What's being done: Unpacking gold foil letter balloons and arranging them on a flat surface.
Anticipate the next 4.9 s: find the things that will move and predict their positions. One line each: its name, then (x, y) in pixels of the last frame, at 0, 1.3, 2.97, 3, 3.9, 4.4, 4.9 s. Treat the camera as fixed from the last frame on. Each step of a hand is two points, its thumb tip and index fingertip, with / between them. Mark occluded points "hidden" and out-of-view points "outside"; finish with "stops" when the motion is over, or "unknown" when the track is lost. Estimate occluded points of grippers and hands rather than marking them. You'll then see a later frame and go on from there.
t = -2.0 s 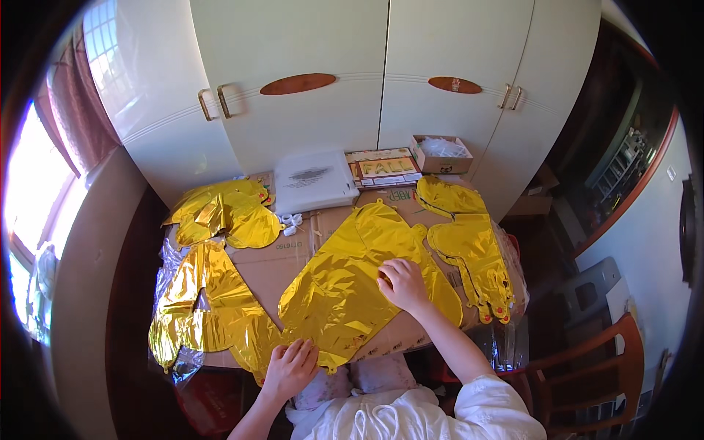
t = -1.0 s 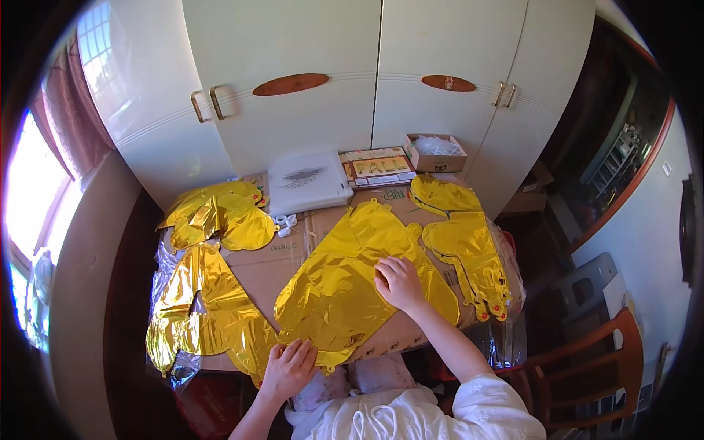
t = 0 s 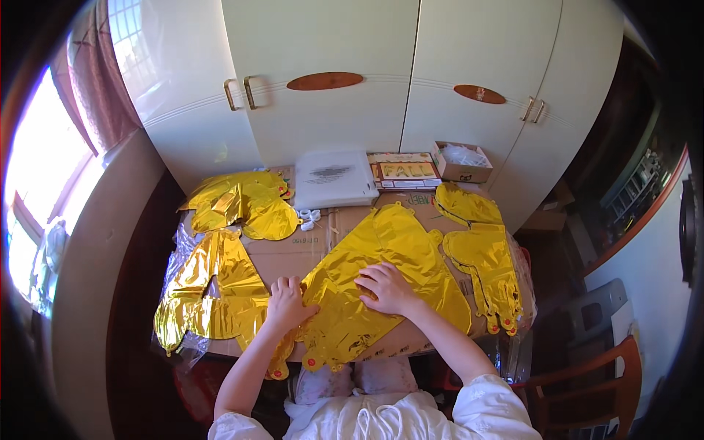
stack of gold foil letter balloons: (374, 275) (388, 273) (394, 280) stops
left hand: (314, 308)/(294, 281) (318, 287)/(334, 292) (367, 300)/(359, 276) (359, 302)/(353, 278) (370, 368)/(379, 335) (384, 302)/(375, 264) (370, 298)/(365, 265)
right hand: (361, 298)/(358, 281) (361, 297)/(358, 281) (388, 293)/(385, 276) (392, 295)/(389, 278) (398, 301)/(390, 284) (398, 300)/(393, 274) (397, 303)/(390, 284)

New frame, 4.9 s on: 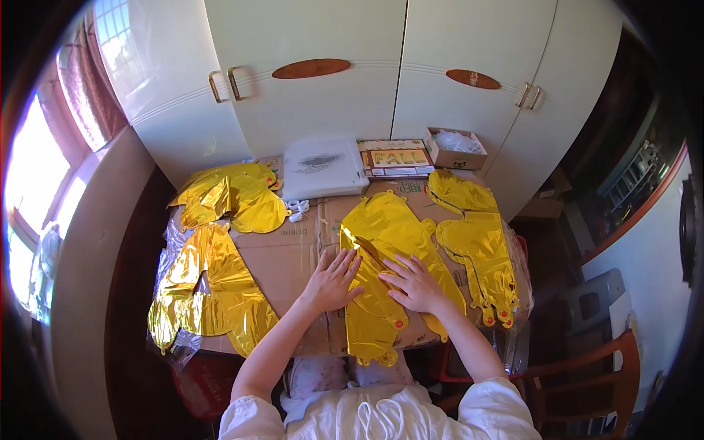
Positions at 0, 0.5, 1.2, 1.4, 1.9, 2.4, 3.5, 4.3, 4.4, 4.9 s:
left hand: (362, 289)/(356, 256) (347, 280)/(348, 255) (365, 285)/(357, 249) (362, 289)/(349, 245) (356, 294)/(343, 245) (356, 288)/(346, 247) (356, 284)/(350, 248) (355, 278)/(350, 247) (354, 278)/(351, 247) (343, 274)/(339, 246)

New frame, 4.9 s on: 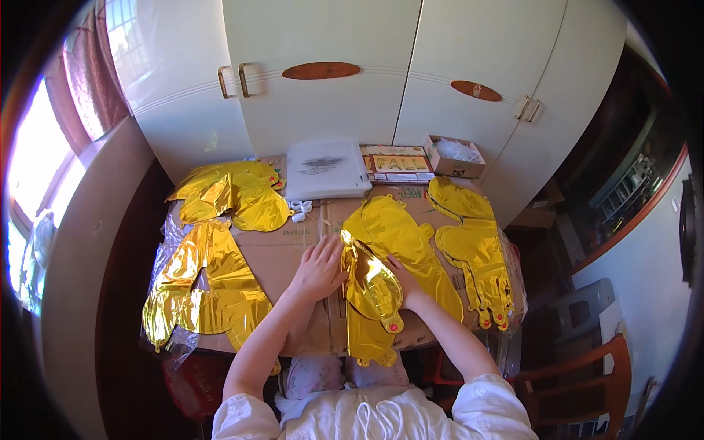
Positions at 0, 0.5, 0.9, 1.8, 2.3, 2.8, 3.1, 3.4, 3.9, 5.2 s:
left hand: (345, 275)/(341, 247) (362, 348)/(368, 321) (361, 352)/(363, 320) (355, 281)/(354, 253) (351, 293)/(353, 270) (351, 333)/(357, 316) (352, 335)/(357, 316) (349, 301)/(349, 283) (359, 285)/(354, 252) (343, 255)/(338, 230)
right hand: (375, 293)/(370, 268) (373, 295)/(366, 272) (373, 294)/(367, 267) (374, 291)/(366, 269) (374, 294)/(371, 261) (374, 280)/(367, 267) (374, 285)/(365, 265) (373, 288)/(366, 266) (374, 290)/(369, 267) (360, 309)/(361, 281)

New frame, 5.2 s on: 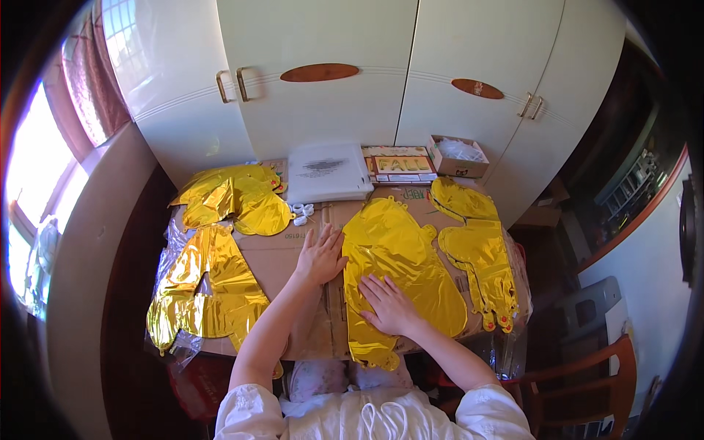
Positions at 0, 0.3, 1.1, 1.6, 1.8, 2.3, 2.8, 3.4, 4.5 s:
left hand: (346, 257)/(341, 232) (363, 278)/(361, 251) (362, 281)/(355, 248) (349, 236)/(351, 234) (348, 239)/(346, 238) (354, 256)/(354, 241) (363, 276)/(348, 244) (347, 262)/(341, 233) (360, 283)/(364, 258)
right hand: (362, 312)/(363, 284) (365, 309)/(365, 281) (374, 297)/(376, 265) (367, 305)/(364, 278) unknown

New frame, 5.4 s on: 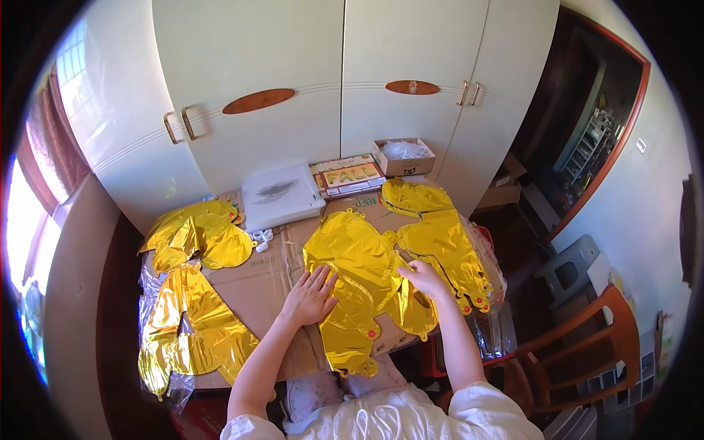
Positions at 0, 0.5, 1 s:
stack of gold foil letter balloons: (359, 286) (346, 287) (340, 289)
right hand: (398, 271)/(408, 272) (371, 283)/(376, 276) (342, 306)/(340, 300)

